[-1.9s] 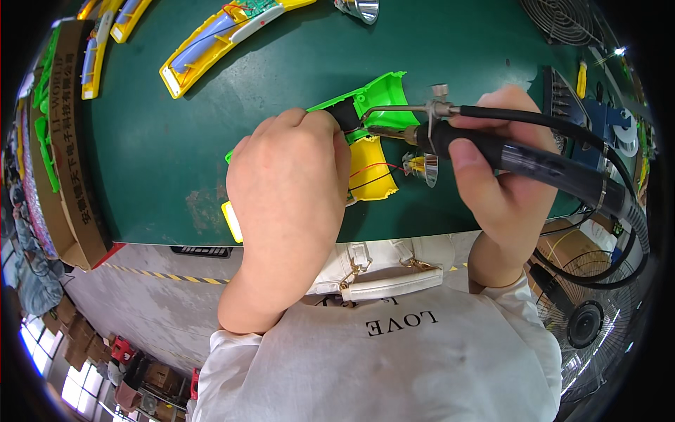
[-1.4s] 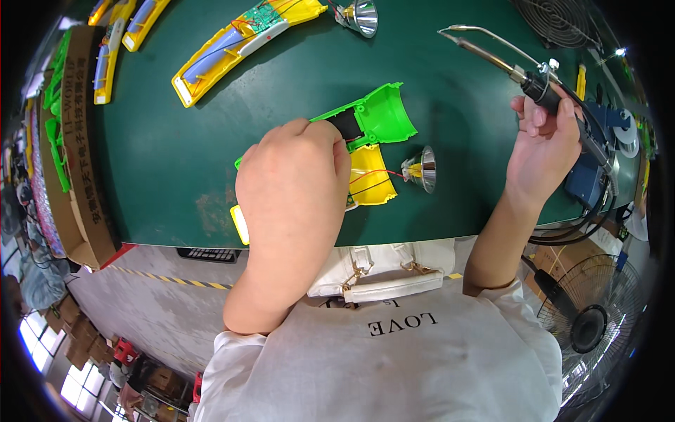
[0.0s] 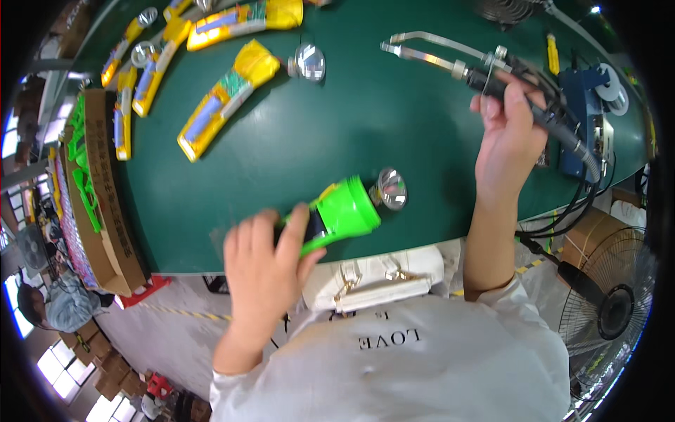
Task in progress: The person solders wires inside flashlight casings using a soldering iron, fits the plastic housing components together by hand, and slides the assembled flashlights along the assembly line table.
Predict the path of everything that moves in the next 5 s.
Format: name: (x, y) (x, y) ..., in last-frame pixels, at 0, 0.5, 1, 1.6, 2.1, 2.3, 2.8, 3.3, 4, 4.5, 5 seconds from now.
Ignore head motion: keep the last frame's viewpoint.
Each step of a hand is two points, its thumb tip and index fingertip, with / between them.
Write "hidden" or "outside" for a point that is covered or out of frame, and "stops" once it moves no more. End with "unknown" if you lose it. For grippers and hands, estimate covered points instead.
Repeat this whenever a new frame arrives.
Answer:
soldering iron with solder feed tube: (501, 90) (515, 188) (491, 206) (491, 206) (522, 170) (526, 162) (520, 158) (514, 166) (507, 167) (512, 171) (515, 178)
green flashlight cover: (316, 224) (278, 161) outside stops
yellow flashlight body with reflector: (316, 200) (295, 185) outside stops
yellow flashlight body with reflector: hidden outside outside outside (320, 111) (341, 184) (336, 187) (336, 187) (336, 187) (351, 193) (342, 201)
green flashlight cover: hidden hidden hidden hidden hidden hidden (103, 185) (103, 228) (315, 146) (314, 161) (310, 171)
left hand: (318, 250)/(296, 206) (290, 216)/(254, 151) outside outside (321, 139)/(297, 107) (354, 205)/(334, 169) (106, 198)/(104, 197) (97, 229)/(97, 238) (280, 163)/(282, 148) (358, 219)/(352, 177) (388, 203)/(388, 182)
right hand: (509, 83)/(500, 76) (508, 186)/(513, 174) (487, 207)/(487, 198) (487, 208)/(490, 198) (536, 181)/(529, 164) (536, 173)/(529, 156) (531, 166)/(524, 150) (524, 170)/(518, 155) (520, 174)/(515, 161) (521, 176)/(517, 161) (522, 180)/(518, 165)

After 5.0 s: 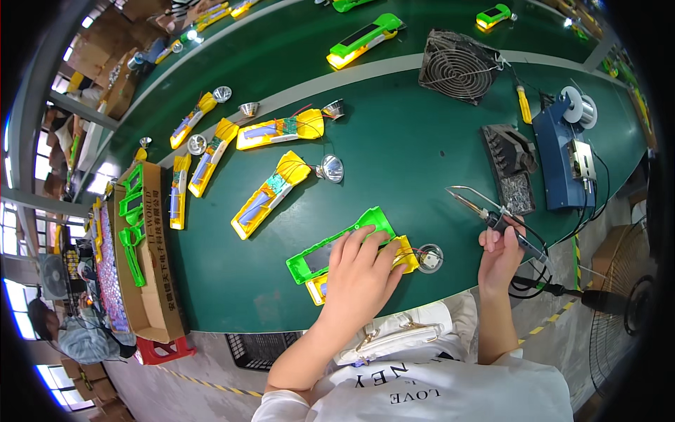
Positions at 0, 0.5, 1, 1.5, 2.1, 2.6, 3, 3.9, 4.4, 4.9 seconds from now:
soldering iron with solder feed tube: (504, 228) (509, 227) (419, 237) (385, 237) (374, 243) stops
yellow flashlight body with reflector: (364, 271) (349, 293) stops
left hand: (398, 267)/(396, 250) (343, 284)/(341, 281) (299, 284)/(296, 281) (300, 277)/(297, 278) stops
right hand: (510, 227)/(505, 216) (517, 227)/(510, 216) (408, 245)/(405, 230) (377, 244)/(372, 234) (375, 252)/(366, 219) (374, 253)/(365, 220) (369, 249)/(368, 238) stops

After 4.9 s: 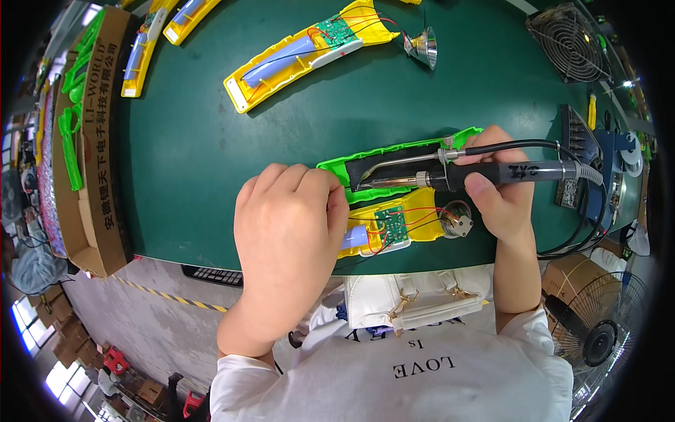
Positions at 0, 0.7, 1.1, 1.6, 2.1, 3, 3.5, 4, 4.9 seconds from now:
soldering iron with solder feed tube: (469, 176) (510, 159) (529, 137) (517, 134) (515, 134) (474, 186) (473, 185) (473, 185) (510, 136)
left hand: (325, 192)/(323, 195) (324, 194)/(323, 193) (325, 197)/(319, 190) (322, 201)/(307, 193) (330, 201)/(321, 196) (329, 197)/(322, 197) (330, 197)/(324, 196) (328, 196)/(322, 194) (406, 222)/(413, 204)
right hand: (464, 181)/(462, 166) (510, 154)/(503, 141) (534, 130)/(522, 117) (525, 125)/(508, 116) (523, 128)/(508, 117) (455, 193)/(456, 174) (455, 193)/(457, 173) (457, 193)/(457, 173) (519, 128)/(502, 120)

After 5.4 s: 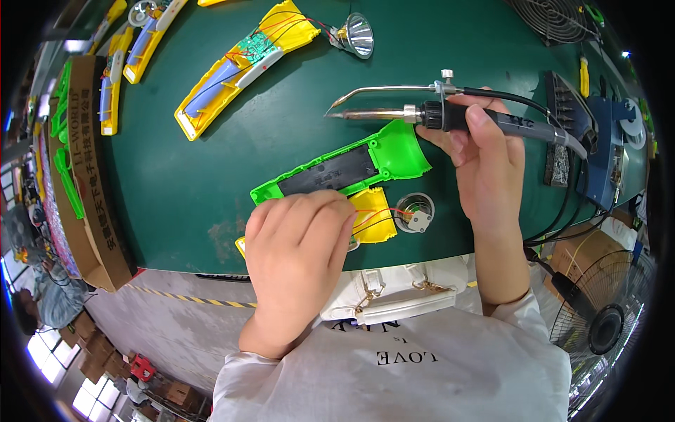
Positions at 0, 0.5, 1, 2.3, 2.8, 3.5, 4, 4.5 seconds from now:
soldering iron with solder feed tube: (464, 117) (470, 111) (471, 111) (539, 185) (492, 215) (480, 203) stops
yellow flashlight body with reflector: (353, 220) (353, 220) (330, 235) (394, 203) stops
green flashlight cover: (335, 172) (344, 173) (340, 173) (346, 149) stops
left hand: (343, 219)/(345, 211) (348, 256)/(313, 234) (298, 272)/(262, 244) (362, 187)/(361, 185) (357, 175)/(353, 179) stops
right hand: (471, 107)/(453, 100) (479, 102)/(461, 94) (476, 101)/(458, 91) (541, 179)/(539, 148) (461, 218)/(487, 184) (450, 206)/(472, 177) (449, 207)/(473, 177) (456, 210)/(472, 177)

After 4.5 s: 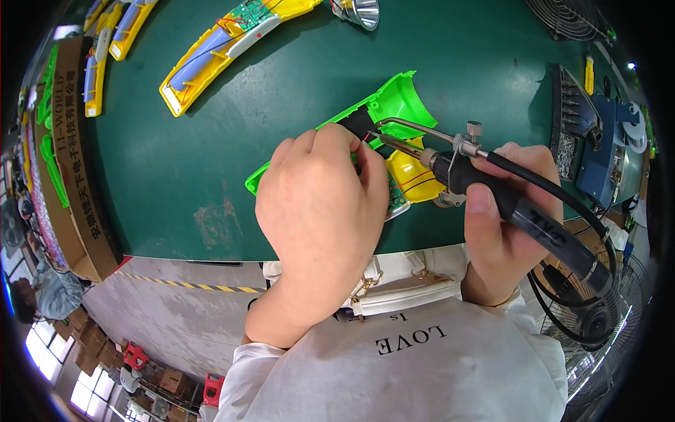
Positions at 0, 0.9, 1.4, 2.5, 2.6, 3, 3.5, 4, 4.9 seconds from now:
soldering iron with solder feed tube: (491, 190) (491, 189) (498, 191) (562, 157) (559, 155) (553, 154) (544, 168) (528, 209) (527, 215)
yellow flashlight body with reflector: (395, 186) (395, 186) (395, 186) (395, 186) (395, 186) (395, 186) (364, 175) outside outside
green flashlight cover: (346, 124) (346, 124) (346, 124) (353, 134) (353, 143) (352, 161) (351, 206) hidden hidden
left hand: (358, 154)/(348, 157) (356, 152)/(348, 154) (358, 152)/(347, 157) (311, 147)/(302, 124) (319, 169)/(317, 131) (313, 201)/(310, 171) (348, 234)/(347, 195) outside outside
right hand: (468, 195)/(485, 162) (470, 197)/(484, 160) (477, 199)/(488, 163) (581, 175)/(569, 147) (575, 165)/(561, 143) (559, 156)/(554, 140) (547, 168)/(548, 158) (529, 208)/(527, 199) (521, 218)/(520, 204)

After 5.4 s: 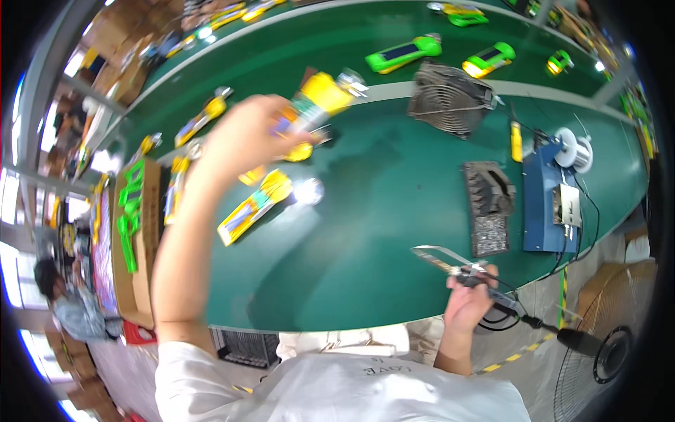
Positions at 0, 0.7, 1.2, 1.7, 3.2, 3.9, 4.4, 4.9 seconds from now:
soldering iron with solder feed tube: (475, 283) (478, 293) (479, 301) (472, 296) (398, 294) (352, 259) (344, 264) hidden
yellow flashlight body with reflector: (298, 118) (314, 312) stops
green flashlight cover: (127, 243) (127, 243) (126, 242) (278, 261) (316, 267) (313, 267) (313, 268) hidden
left hand: (302, 139)/(286, 113) (178, 280)/(168, 270) (132, 261)/(125, 261) (261, 295)/(258, 283) (284, 299)/(281, 297) (282, 295)/(282, 291) stops
right hand: (483, 282)/(481, 274) (494, 302)/(490, 276) (494, 309)/(486, 294) (484, 302)/(478, 288) (399, 300)/(401, 275) (347, 258)/(344, 249) (338, 264)/(338, 253) unknown

